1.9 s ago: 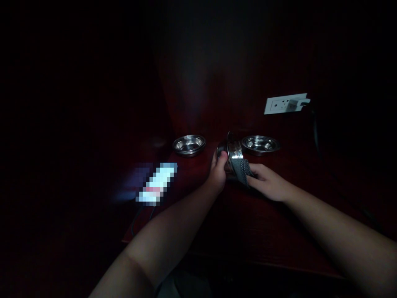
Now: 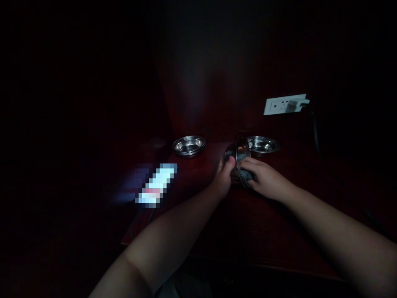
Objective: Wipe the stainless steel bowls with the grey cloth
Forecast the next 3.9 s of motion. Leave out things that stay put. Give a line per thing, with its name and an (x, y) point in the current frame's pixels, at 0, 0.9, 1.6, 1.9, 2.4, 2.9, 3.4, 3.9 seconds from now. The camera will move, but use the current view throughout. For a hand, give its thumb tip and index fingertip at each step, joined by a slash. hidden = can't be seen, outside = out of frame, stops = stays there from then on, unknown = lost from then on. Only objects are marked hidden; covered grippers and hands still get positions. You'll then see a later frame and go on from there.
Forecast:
stainless steel bowl: (238, 159) (239, 157) (242, 159) (242, 159) (242, 159) (242, 158) (246, 166) (240, 160)
grey cloth: (246, 176) (249, 175) (250, 176) (249, 176) (249, 176) (249, 176) (254, 169) (247, 178)
left hand: (231, 157)/(236, 153) (229, 155)/(241, 154) (230, 157)/(244, 155) (230, 156)/(243, 155) (230, 157)/(245, 155) (232, 155)/(244, 154) (238, 162)/(248, 157) (230, 159)/(237, 154)
right hand: (248, 178)/(235, 175) (240, 185)/(234, 183) (240, 185)/(240, 183) (241, 184)/(242, 182) (240, 184)/(240, 182) (240, 183)/(240, 182) (251, 166)/(241, 159) (250, 182)/(240, 179)

